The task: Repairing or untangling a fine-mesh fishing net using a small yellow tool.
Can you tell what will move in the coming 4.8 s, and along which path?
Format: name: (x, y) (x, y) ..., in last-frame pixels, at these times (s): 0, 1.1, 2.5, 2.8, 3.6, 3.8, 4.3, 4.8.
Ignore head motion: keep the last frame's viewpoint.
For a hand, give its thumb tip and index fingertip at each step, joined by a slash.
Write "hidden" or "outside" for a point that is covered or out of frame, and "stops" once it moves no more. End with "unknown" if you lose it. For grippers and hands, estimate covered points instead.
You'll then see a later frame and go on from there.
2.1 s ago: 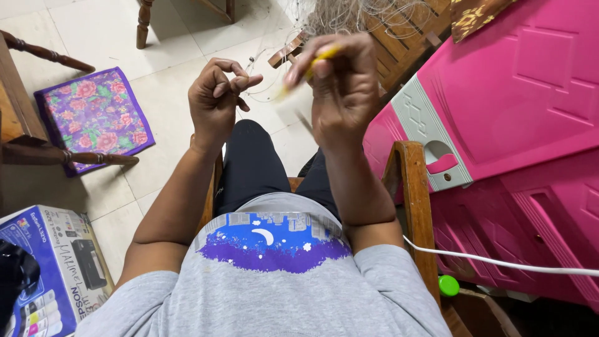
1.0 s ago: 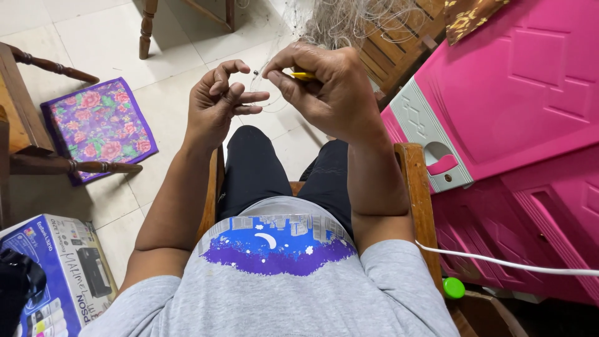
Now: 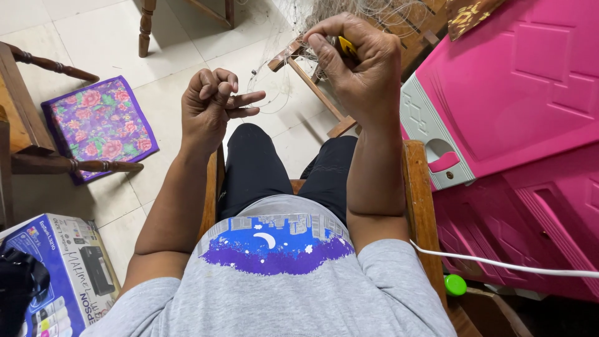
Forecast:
yellow netting needle: (345, 46) (358, 29) (341, 35) (313, 63) (282, 83) (254, 83) (325, 122) (309, 121)
clear nylon fishing net: (270, 67) (265, 73) (267, 62) (263, 62) (271, 57) (270, 58) (251, 60) (267, 73)
left hand: (229, 83)/(211, 97) (217, 83)/(201, 98) (248, 88)/(213, 96) (245, 82)/(215, 95) (249, 81)/(222, 96) (248, 82)/(221, 97) (234, 74)/(210, 92) (245, 86)/(220, 104)
right hand: (312, 34)/(309, 39) (327, 18)/(325, 28) (292, 13)/(274, 16) (289, 57)/(269, 28) (266, 77)/(260, 71) (252, 85)/(248, 75) (325, 110)/(319, 106) (275, 118)/(271, 119)

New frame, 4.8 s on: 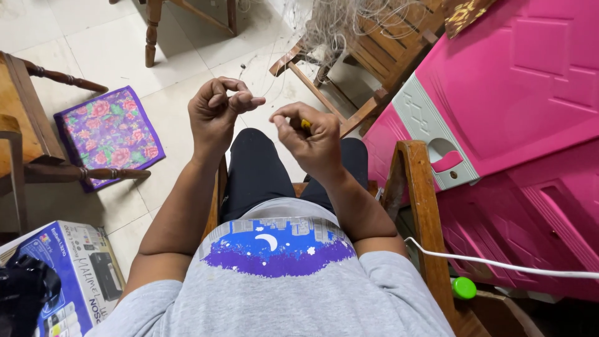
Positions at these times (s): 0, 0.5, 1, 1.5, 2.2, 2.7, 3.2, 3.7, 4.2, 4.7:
yellow netting needle: (306, 124) (313, 110) (314, 101) (286, 148) (276, 183) (276, 113) (277, 121) (280, 119) (291, 115) (396, 91)
clear nylon fishing net: (264, 80) (265, 80) (267, 76) (264, 80) (248, 72) (256, 76) (266, 84) (281, 88) (289, 88) (274, 84)
left hand: (244, 93)/(220, 111) (253, 103)/(223, 111) (256, 101)/(227, 109) (253, 107)/(223, 115) (194, 90)/(211, 106) (208, 105)/(223, 116) (213, 110)/(234, 127) (215, 106)/(244, 127) (258, 122)/(267, 134) (261, 111)/(243, 123)
right hand: (273, 123)/(268, 123) (287, 102)/(278, 104) (288, 92)/(281, 95) (258, 137)/(251, 133) (270, 207)/(256, 204) (278, 122)/(271, 107) (274, 122)/(271, 113) (278, 121)/(284, 102) (286, 115)/(286, 110) (393, 102)/(386, 98)

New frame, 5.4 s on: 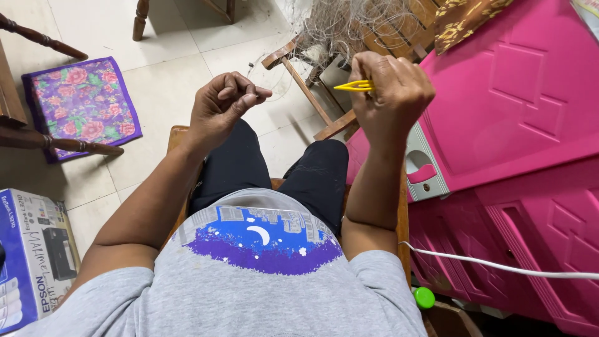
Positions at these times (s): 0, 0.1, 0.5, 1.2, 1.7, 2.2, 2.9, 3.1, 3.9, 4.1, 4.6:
yellow netting needle: (359, 86) (345, 95) (296, 116) (284, 134) (289, 127) (290, 121) (301, 128) (303, 126) (294, 110) (294, 113) (293, 119)
clear nylon fishing net: (268, 75) (268, 71) (270, 79) (272, 86) (263, 95) (257, 94) (273, 95) (273, 95) (257, 87) (256, 91) (252, 93)
left hand: (252, 96)/(225, 102) (241, 91)/(222, 97) (210, 86)/(218, 96) (217, 97)/(224, 110) (231, 99)/(233, 108) (223, 86)/(223, 87) (270, 109)/(268, 106) (268, 109)/(265, 105) (241, 94)/(242, 94) (236, 89)/(238, 90) (224, 80)/(227, 81)
right hand: (350, 65)/(353, 69) (335, 72)/(334, 75) (278, 106)/(276, 104) (256, 113)/(256, 110) (266, 108)/(266, 105) (263, 102)/(264, 100) (272, 109)/(272, 105) (272, 105)/(272, 104) (258, 94)/(257, 86) (260, 98)/(261, 92) (262, 99)/(263, 96)

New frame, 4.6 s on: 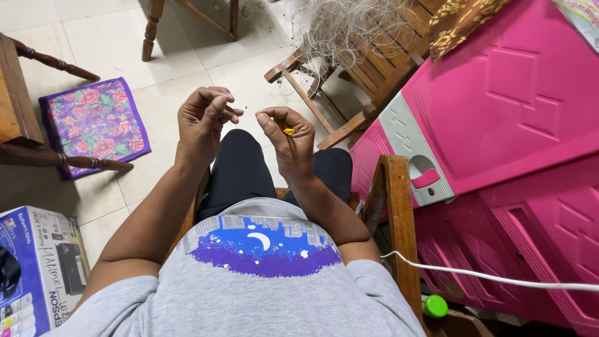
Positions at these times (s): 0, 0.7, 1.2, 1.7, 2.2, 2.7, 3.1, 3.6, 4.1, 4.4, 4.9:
yellow netting needle: (288, 132) (292, 134) (293, 132) (294, 134) (301, 126) (344, 65) (259, 63) (238, 60) (240, 41) (244, 44) (222, 79)
clear nylon fishing net: (249, 109) (273, 109) (266, 109) (261, 112) (264, 108) (264, 89) (256, 93) (254, 94) (248, 95) (248, 94) (243, 96)
left hand: (222, 98)/(225, 99) (255, 110)/(281, 120) (261, 112)/(263, 98) (252, 111)/(260, 100) (249, 108)/(251, 109) (224, 86)/(226, 90) (214, 87)/(219, 92) (230, 100)/(226, 83) (218, 92)/(222, 95) (221, 99)/(225, 99) (213, 94)/(221, 94)
right hand: (258, 114)/(259, 111) (261, 117)/(262, 113) (262, 115)/(263, 112) (263, 121)/(263, 116) (272, 112)/(269, 108) (335, 74)/(327, 46) (272, 58)/(251, 43) (244, 44)/(234, 51) (228, 58)/(224, 64) (232, 59)/(227, 66) (231, 96)/(205, 95)

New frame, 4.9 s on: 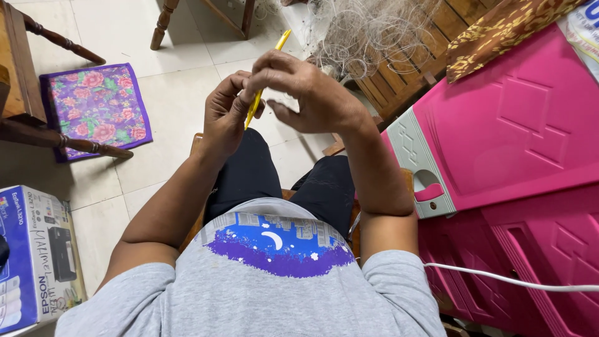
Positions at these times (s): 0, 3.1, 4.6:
clear nylon fishing net: (276, 98) (297, 89) (294, 96)
left hand: (249, 94)/(254, 93) (265, 101)/(271, 91) (261, 109)/(261, 110)
right hand: (268, 97)/(247, 95) (373, 51)/(388, 67) unknown

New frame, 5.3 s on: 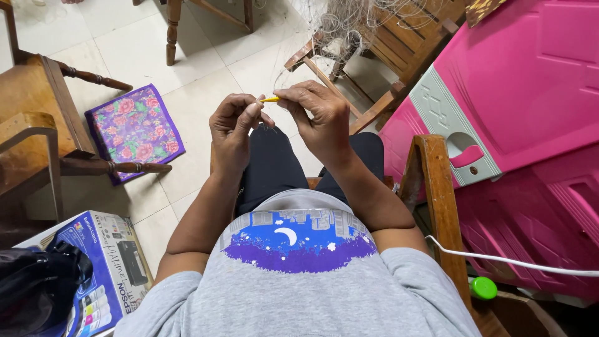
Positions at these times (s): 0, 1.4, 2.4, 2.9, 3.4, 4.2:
yellow netting needle: (275, 99) (254, 137) (314, 157) (302, 164) (317, 158) (296, 160)
clear nylon fishing net: (285, 80) (294, 80) (279, 87) (279, 92) (277, 87) (290, 93)
left hand: (255, 104)/(260, 103) (267, 99)/(270, 98) (256, 107)/(256, 105) (262, 114)/(260, 109) (244, 105)/(246, 108) (252, 131)/(274, 105)
right hand: (278, 97)/(273, 94) (248, 169)/(244, 172) (284, 162)/(274, 151) (266, 179)/(257, 172) (299, 150)/(290, 144) (291, 139)/(262, 134)

